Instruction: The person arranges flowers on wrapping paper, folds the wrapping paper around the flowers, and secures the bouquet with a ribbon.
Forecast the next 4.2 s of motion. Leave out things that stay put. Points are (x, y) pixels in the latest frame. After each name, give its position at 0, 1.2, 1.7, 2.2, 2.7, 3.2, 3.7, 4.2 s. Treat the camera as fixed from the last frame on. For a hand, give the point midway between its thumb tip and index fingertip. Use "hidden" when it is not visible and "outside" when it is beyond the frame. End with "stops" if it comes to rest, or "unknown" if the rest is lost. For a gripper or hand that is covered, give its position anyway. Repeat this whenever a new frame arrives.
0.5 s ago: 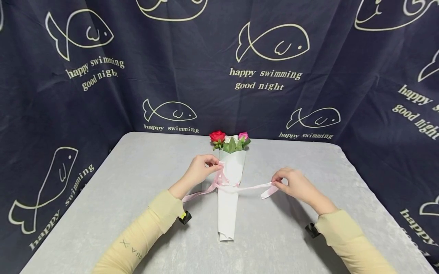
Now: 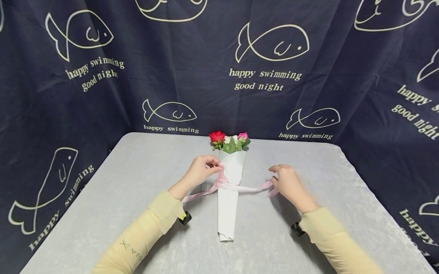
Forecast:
left hand: (225, 168) (225, 170) (225, 171) (225, 172) (225, 171) (224, 170) (220, 174) (215, 173)
right hand: (275, 174) (231, 180) (233, 181) (233, 176) (235, 178) (233, 178) (241, 174) (248, 181)

